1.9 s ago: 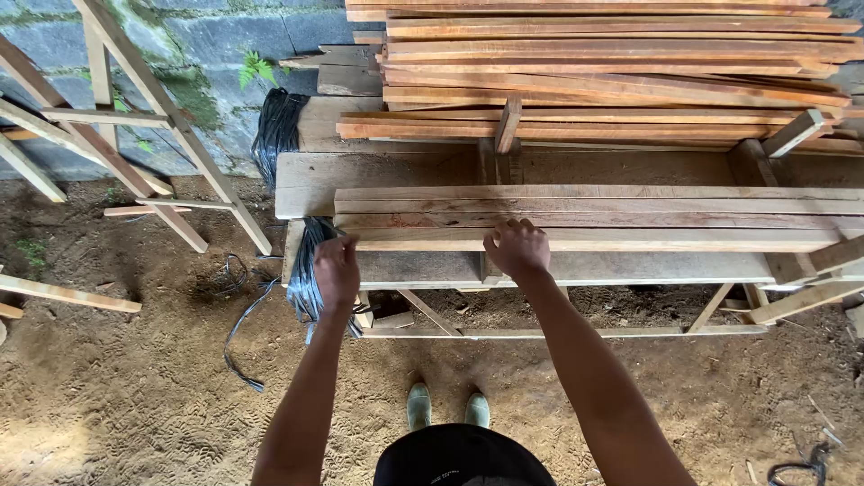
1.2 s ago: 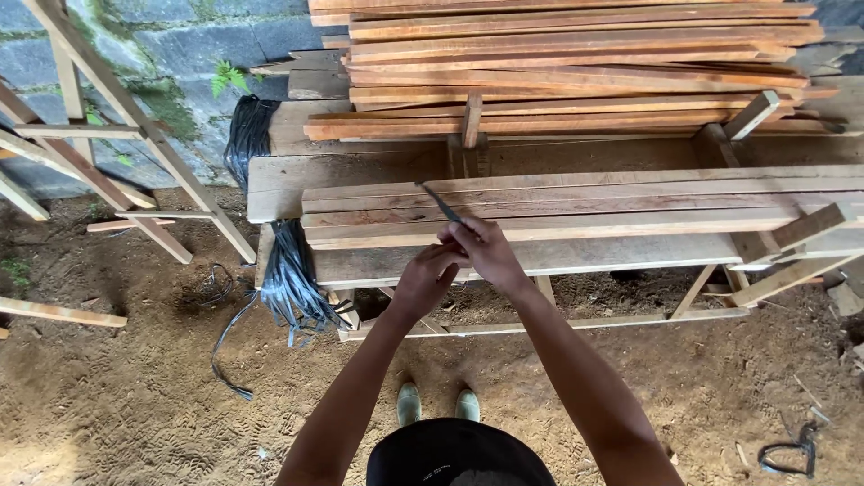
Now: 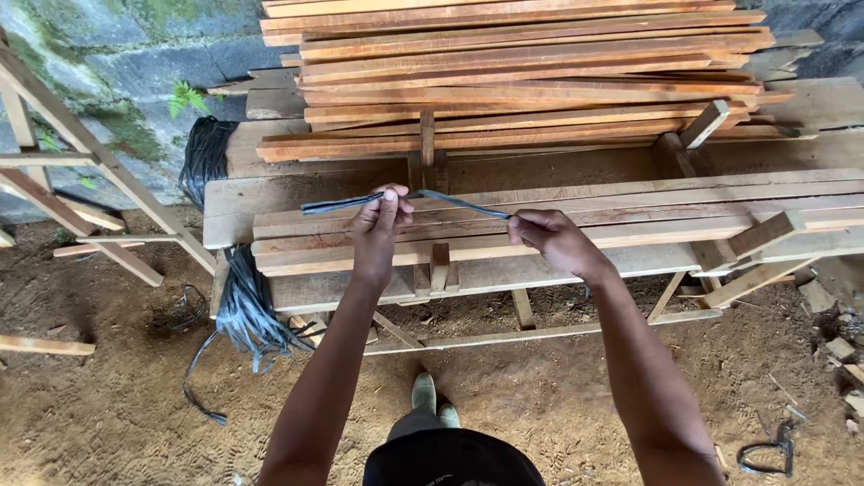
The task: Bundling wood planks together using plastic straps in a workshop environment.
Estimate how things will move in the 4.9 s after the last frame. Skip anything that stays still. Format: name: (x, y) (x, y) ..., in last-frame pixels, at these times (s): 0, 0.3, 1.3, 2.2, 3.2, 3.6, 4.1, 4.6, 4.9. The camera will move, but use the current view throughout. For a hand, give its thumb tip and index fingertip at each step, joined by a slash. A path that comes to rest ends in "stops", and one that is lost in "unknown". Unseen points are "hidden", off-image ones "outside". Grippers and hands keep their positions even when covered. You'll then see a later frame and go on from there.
dark blue plastic strap: (470, 207) (450, 194) (442, 147) (523, 124) (517, 144) (513, 158) (521, 170) (503, 182) (496, 202)
left hand: (389, 193)/(405, 192) (434, 186)/(394, 155) (341, 131)/(354, 129) (410, 114)/(420, 113) (481, 139)/(488, 139) (455, 153)/(463, 154) (475, 184)/(464, 178) (515, 257)/(515, 256) (491, 282)/(497, 271)
right hand: (516, 224)/(512, 241) (468, 211)/(462, 225) (511, 159)/(510, 174) (622, 131)/(619, 142) (537, 151)/(536, 147) (544, 166)/(542, 159) (542, 176)/(540, 174) (514, 184)/(511, 182) (504, 197)/(496, 201)

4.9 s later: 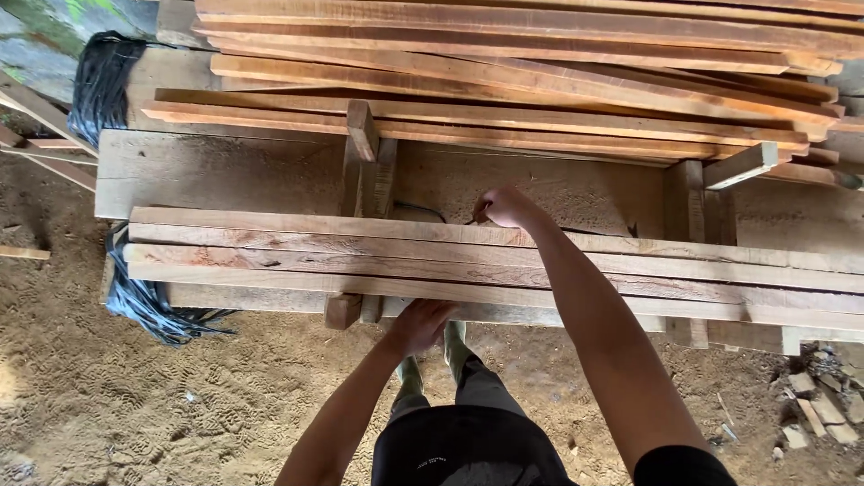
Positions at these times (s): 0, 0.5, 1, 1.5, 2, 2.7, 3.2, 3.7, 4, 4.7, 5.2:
dark blue plastic strap: (473, 221) (470, 225) (548, 225) (561, 208) (494, 227) (478, 250) (443, 235) (427, 236) (426, 262) (418, 251) (418, 260)
left hand: (444, 320)/(454, 309) (460, 304)/(459, 297) (462, 305)/(461, 299) (446, 310)/(459, 296) (436, 311)/(448, 308) (418, 323)/(432, 303) (391, 348)/(401, 353) (402, 334)/(406, 318) (420, 315)/(420, 303) (415, 344)/(421, 328) (414, 288)/(416, 269)
right hand: (483, 218)/(474, 219) (469, 231)/(466, 231) (466, 218)/(469, 222) (484, 198)/(489, 197) (494, 257)/(495, 242) (471, 288)/(472, 269) (440, 254)/(441, 239) (429, 276)/(421, 262) (436, 316)/(424, 296) (426, 269)/(420, 257) (424, 283)/(422, 281)

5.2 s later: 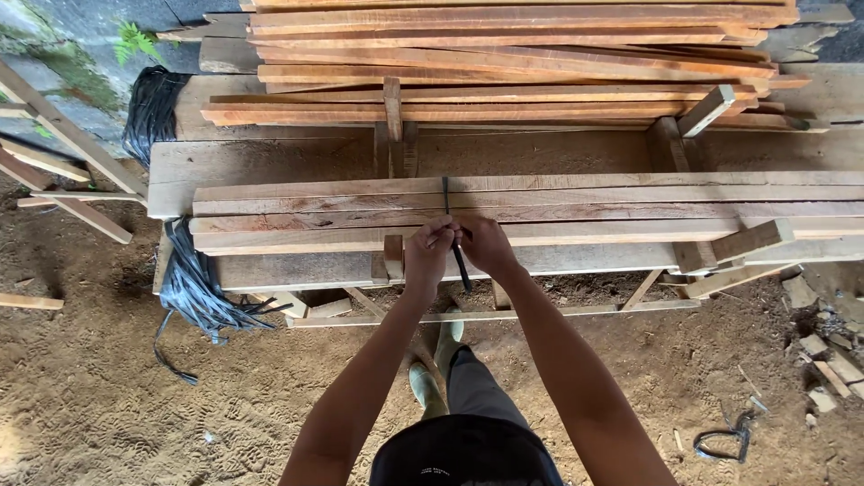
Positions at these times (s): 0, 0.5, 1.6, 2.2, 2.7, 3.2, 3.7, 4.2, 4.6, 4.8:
dark blue plastic strap: (448, 211) (448, 211) (444, 223) (447, 209) (445, 210) (445, 211) (441, 220) (443, 218) (439, 232) (443, 231)
left hand: (448, 232)/(448, 219) (449, 225)/(451, 213) (447, 180)/(449, 181) (451, 180)/(450, 179) (453, 180)/(447, 179) (455, 179)/(452, 178) (447, 194)/(451, 196) (457, 195)/(452, 192) (448, 192)/(440, 196) (445, 189)/(446, 202)
right hand: (455, 231)/(453, 231) (454, 233)/(457, 229) (460, 179)/(456, 178) (457, 176)/(460, 172) (461, 176)/(464, 171) (460, 173)/(460, 173) (461, 182)/(463, 174) stops

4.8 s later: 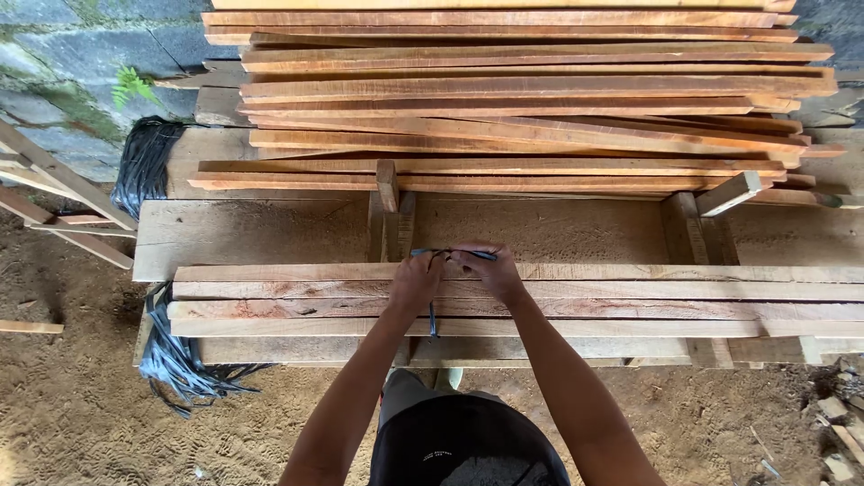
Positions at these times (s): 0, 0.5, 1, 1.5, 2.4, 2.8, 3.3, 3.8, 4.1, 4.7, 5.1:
dark blue plastic strap: (432, 305) (440, 287) (445, 283) (447, 285) (439, 285) (437, 286) (437, 287) (439, 287) (440, 288) stops
left hand: (436, 259)/(438, 270) (439, 249)/(439, 255) (439, 253)/(445, 250) (432, 249)/(435, 249) (431, 256)/(427, 261) (429, 258)/(428, 257) (429, 253)/(424, 258) (434, 264)/(429, 268) (434, 272)/(424, 279) (427, 248)/(431, 253) (424, 258)/(437, 259)
right hand: (451, 257)/(453, 245) (450, 248)/(454, 242) (460, 243)/(458, 238) (467, 229)/(461, 238) (449, 239)/(449, 247) (443, 247)/(446, 248) (438, 249)/(445, 252) (442, 242)/(448, 250) (448, 242)/(451, 248) (440, 241)/(448, 250) (445, 247)/(451, 250)

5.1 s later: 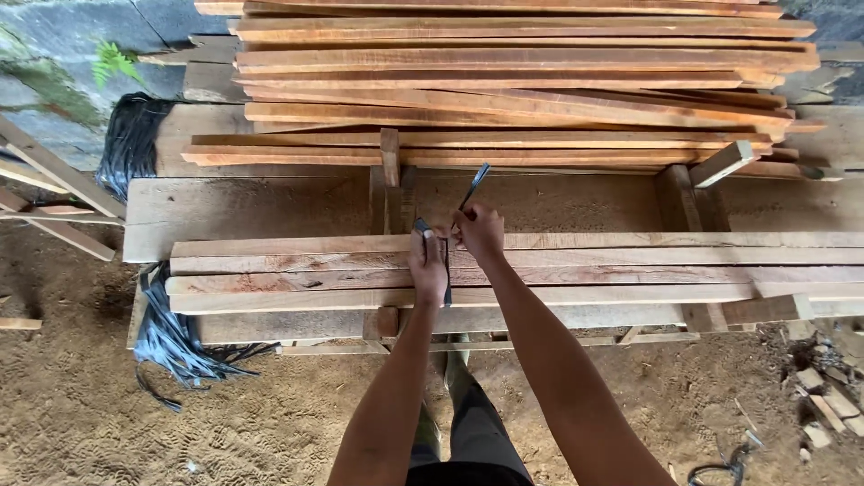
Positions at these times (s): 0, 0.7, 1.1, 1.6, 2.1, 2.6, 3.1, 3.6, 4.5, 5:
dark blue plastic strap: (448, 265) (441, 261) (432, 267) (439, 259) (436, 253) (436, 272) (437, 257) (435, 272) (437, 273) (433, 256)
left hand: (432, 227)/(444, 228) (428, 234)/(438, 248) (414, 229)/(430, 247) (422, 237)/(439, 252) (423, 240)/(439, 256) (418, 240)/(426, 255) (424, 234)/(438, 251) (418, 239)/(428, 260) (419, 237)/(429, 254) (417, 243)/(436, 249)
right hand: (450, 219)/(455, 223) (438, 184)/(447, 193) (439, 217)/(436, 203) (444, 177)/(446, 192) (425, 190)/(423, 205) (430, 190)/(430, 205) (423, 190)/(424, 204) (426, 193)/(427, 206) (429, 197)/(429, 210) (423, 197)/(423, 207)

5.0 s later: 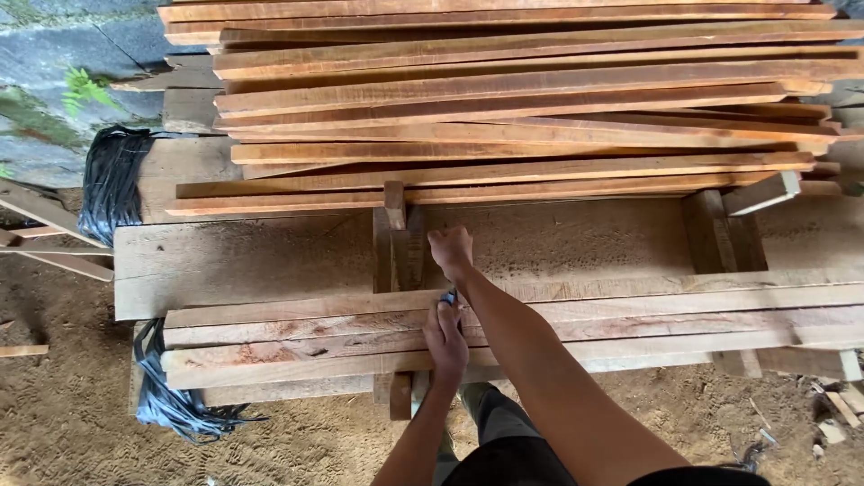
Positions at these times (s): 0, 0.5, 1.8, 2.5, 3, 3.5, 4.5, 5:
dark blue plastic strap: (455, 309) (455, 314) (449, 297) (457, 322) (453, 330) (458, 331) (461, 329) (459, 322)
left hand: (438, 304)/(459, 305) (438, 294)/(451, 317) (435, 296)/(457, 319) (430, 263)/(438, 268) (427, 252)/(435, 272) (437, 292)/(434, 300) (458, 279)/(455, 285) (456, 284)/(449, 274)
right hand: (439, 237)/(440, 251) (443, 239)/(447, 256) (450, 227)/(450, 243) (472, 311)/(467, 300) (450, 316)/(447, 303) (457, 317)/(447, 308) (473, 315)/(468, 321) (489, 291)/(492, 298)

